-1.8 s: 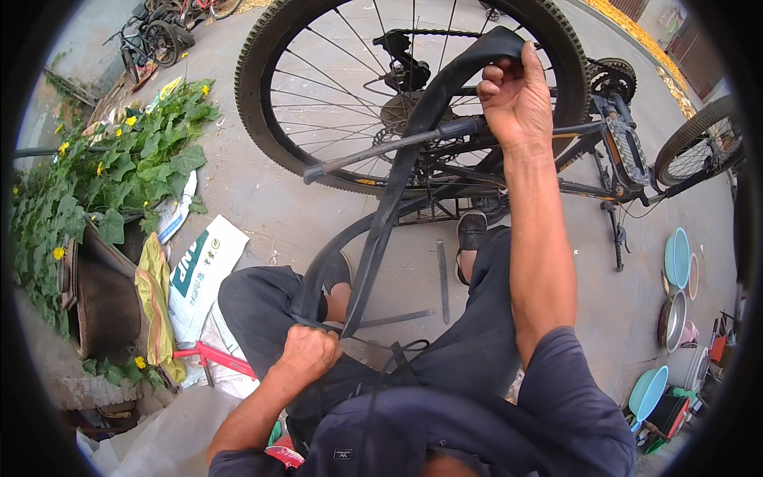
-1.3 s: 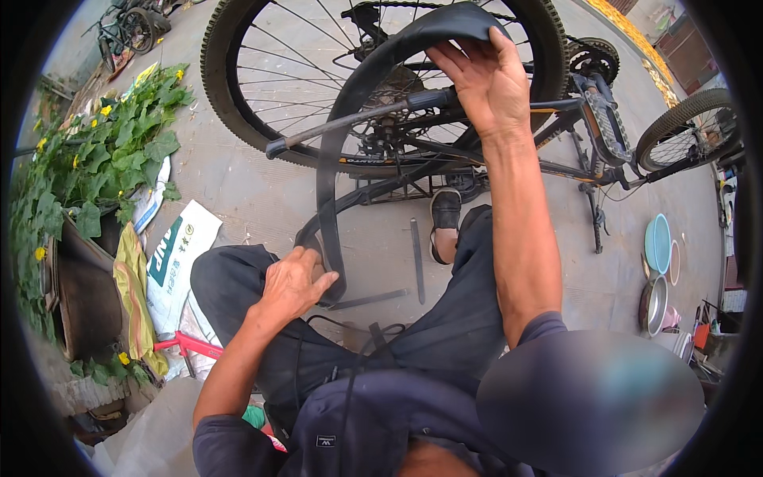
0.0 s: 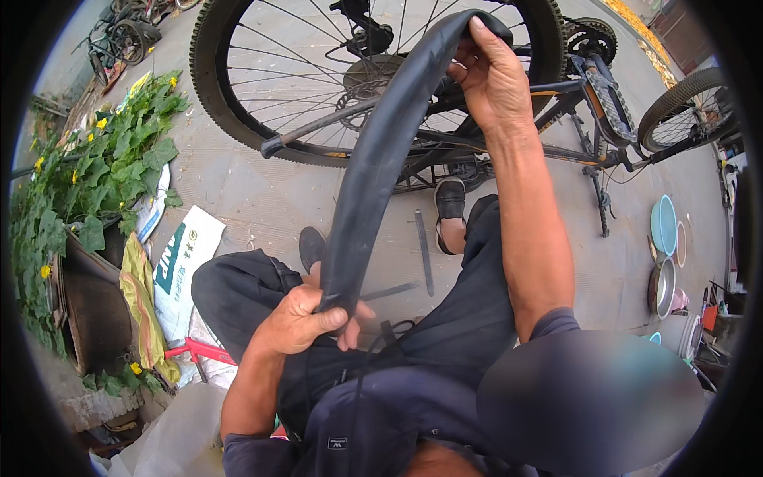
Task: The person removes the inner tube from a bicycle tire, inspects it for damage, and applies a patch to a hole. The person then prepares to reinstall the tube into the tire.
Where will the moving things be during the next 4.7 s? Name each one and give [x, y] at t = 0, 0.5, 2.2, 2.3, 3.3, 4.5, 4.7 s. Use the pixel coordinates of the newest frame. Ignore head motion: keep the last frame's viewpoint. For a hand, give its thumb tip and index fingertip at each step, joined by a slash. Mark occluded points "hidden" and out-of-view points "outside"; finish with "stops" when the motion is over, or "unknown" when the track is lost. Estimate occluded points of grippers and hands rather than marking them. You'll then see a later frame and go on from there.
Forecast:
black rubber bicycle inner tube: [381, 149] [355, 163] [388, 155] [389, 155] [388, 190] [384, 211] [357, 220]
left hand: [343, 311]/[362, 310] [352, 274]/[334, 231] [370, 170]/[362, 163] [371, 170]/[366, 163] [379, 159]/[379, 162] [359, 278]/[360, 258] [354, 273]/[357, 264]
right hand: [476, 24]/[460, 26] [428, 52]/[417, 64] [390, 120]/[387, 132] [391, 119]/[388, 133] [375, 140]/[374, 148] [532, 27]/[528, 21] [504, 29]/[491, 33]

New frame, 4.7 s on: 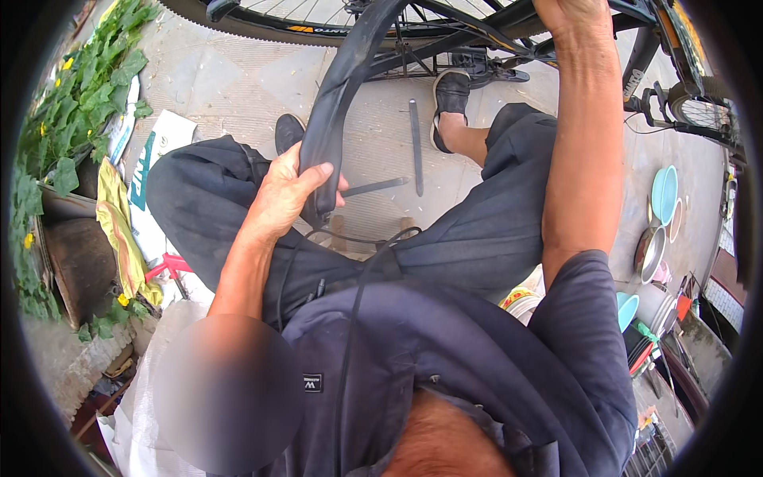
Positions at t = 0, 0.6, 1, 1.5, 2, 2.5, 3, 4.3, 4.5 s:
black rubber bicycle inner tube: [334, 95] [282, 112] [281, 112] [339, 87] [374, 98] [501, 58] [547, 140] [592, 263] [574, 253]
left hand: [329, 165]/[334, 155] [249, 45]/[297, 56] [221, 32]/[260, 28] [363, 124]/[348, 137] [360, 104]/[384, 114] [518, 75]/[525, 65] [521, 133]/[501, 153] [628, 236]/[626, 215] [563, 206]/[560, 190]
right hand: outside [332, 170]/[321, 142] [352, 174]/[358, 160] [375, 177]/[381, 176] [376, 189]/[399, 173] [436, 181]/[442, 162] [491, 199]/[493, 219] [544, 280]/[509, 292] [532, 268]/[506, 285]

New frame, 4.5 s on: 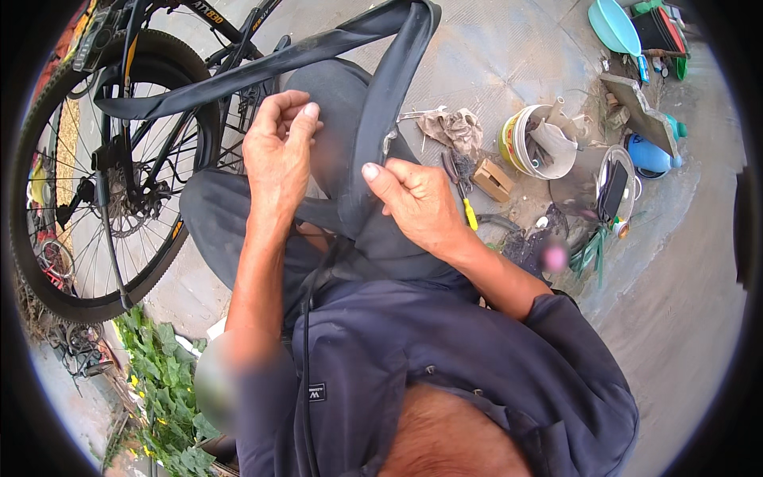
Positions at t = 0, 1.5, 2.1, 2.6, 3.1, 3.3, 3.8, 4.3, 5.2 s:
black rubber bicycle inner tube: [391, 89] [355, 83] [318, 92] [323, 114] [339, 119] [331, 115] [332, 93] [280, 91] [296, 89]
left hand: [311, 103]/[307, 93] [265, 45]/[319, 61] outside [269, 26]/[266, 34] [315, 108]/[311, 139] [350, 140]/[333, 165] [320, 98]/[326, 106] [252, 68]/[265, 67] [304, 115]/[308, 123]
right hand: [365, 166]/[390, 195] [367, 89]/[342, 104] [374, 123]/[357, 132] [352, 122]/[346, 129] [355, 108]/[356, 112] [348, 109]/[350, 108] [357, 74]/[346, 87] [313, 165]/[295, 127] [357, 172]/[372, 184]

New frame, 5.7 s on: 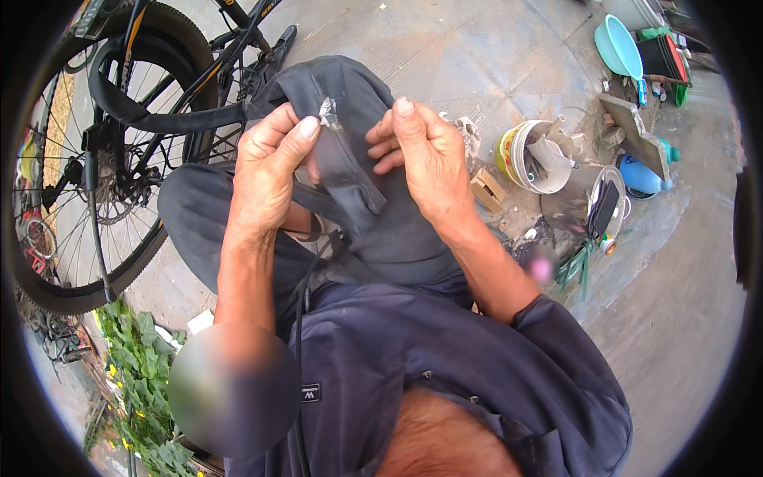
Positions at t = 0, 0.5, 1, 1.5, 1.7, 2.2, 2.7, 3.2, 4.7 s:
black rubber bicycle inner tube: [328, 101] [366, 56] [340, 97] [362, 100] [371, 98] [390, 82] [378, 80] [345, 71] [355, 85]
left hand: [316, 115]/[329, 116] [355, 14]/[343, 47] [346, 134]/[332, 142] [361, 173]/[344, 164] [349, 163]/[340, 151] [365, 182]/[344, 181] [357, 123]/[341, 113] [334, 104]/[318, 132] [334, 118]/[326, 124]
right hand: [385, 109]/[373, 136] outside [353, 53]/[357, 40] [379, 50]/[383, 36] [393, 46]/[397, 34] [409, 22]/[413, 14] [391, 25]/[397, 13] [367, 29]/[380, 15] [380, 117]/[388, 124]

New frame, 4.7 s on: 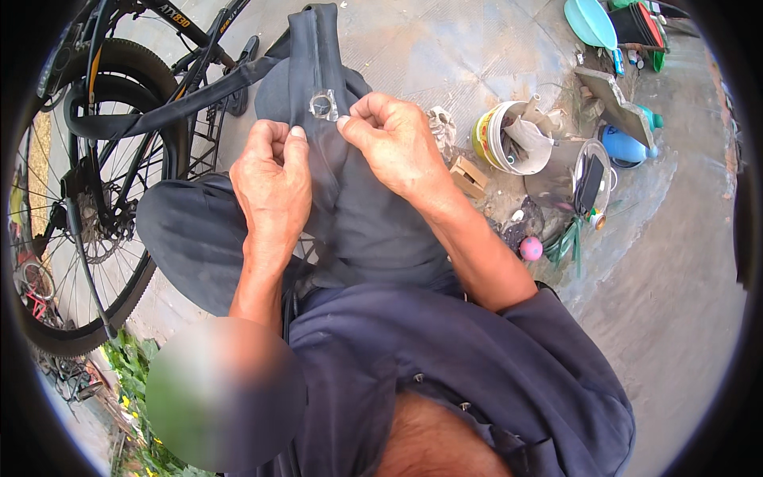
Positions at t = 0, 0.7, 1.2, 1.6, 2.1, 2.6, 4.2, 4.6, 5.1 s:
black rubber bicycle inner tube: [315, 93] [325, 95] [331, 106] [359, 116] [350, 103] [345, 101] [355, 100] [358, 80] [357, 103]
left hand: [297, 129]/[291, 136] [321, 129]/[325, 76] [330, 143]/[320, 64] [340, 145]/[355, 91] [333, 118]/[344, 76] [322, 133]/[335, 74] [336, 132]/[352, 74] [342, 123]/[357, 70] [346, 127]/[358, 71]
right hand: [344, 122]/[353, 128] [350, 123]/[351, 124] [343, 93]/[359, 110] [375, 101]/[368, 118] [366, 88]/[363, 100] [366, 99]/[369, 80] [376, 103]/[384, 105] [346, 101]/[385, 110] [385, 100]/[389, 102]

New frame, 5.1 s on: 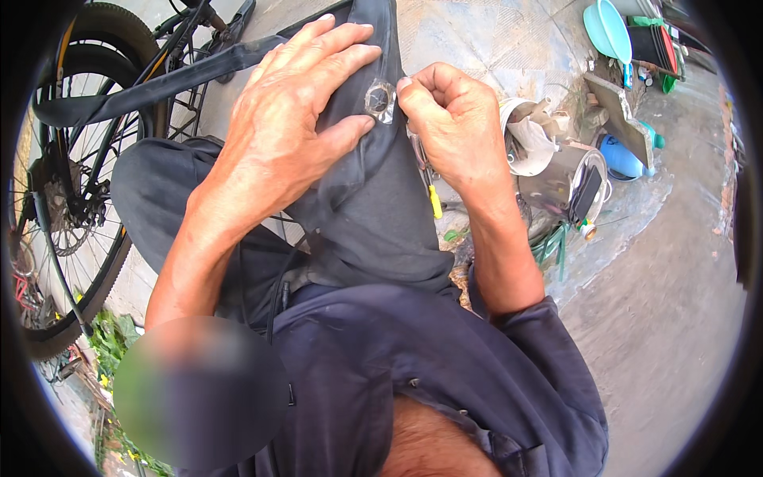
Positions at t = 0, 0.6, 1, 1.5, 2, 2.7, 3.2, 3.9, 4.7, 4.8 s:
left hand: [347, 118]/[372, 52] [353, 119]/[375, 48] [340, 120]/[361, 49] [345, 117]/[373, 46] [356, 126]/[378, 45] [350, 126]/[380, 46] [353, 100]/[379, 47] [363, 99]/[375, 44] [356, 120]/[373, 46] [353, 123]/[371, 47]
right hand: [398, 91]/[401, 92] [378, 104]/[379, 82] [395, 118]/[398, 111] [388, 125]/[392, 98] [392, 120]/[397, 87] [392, 89]/[393, 81] [391, 90]/[395, 84] [392, 88]/[393, 84] [389, 101]/[395, 91] [386, 104]/[394, 94]

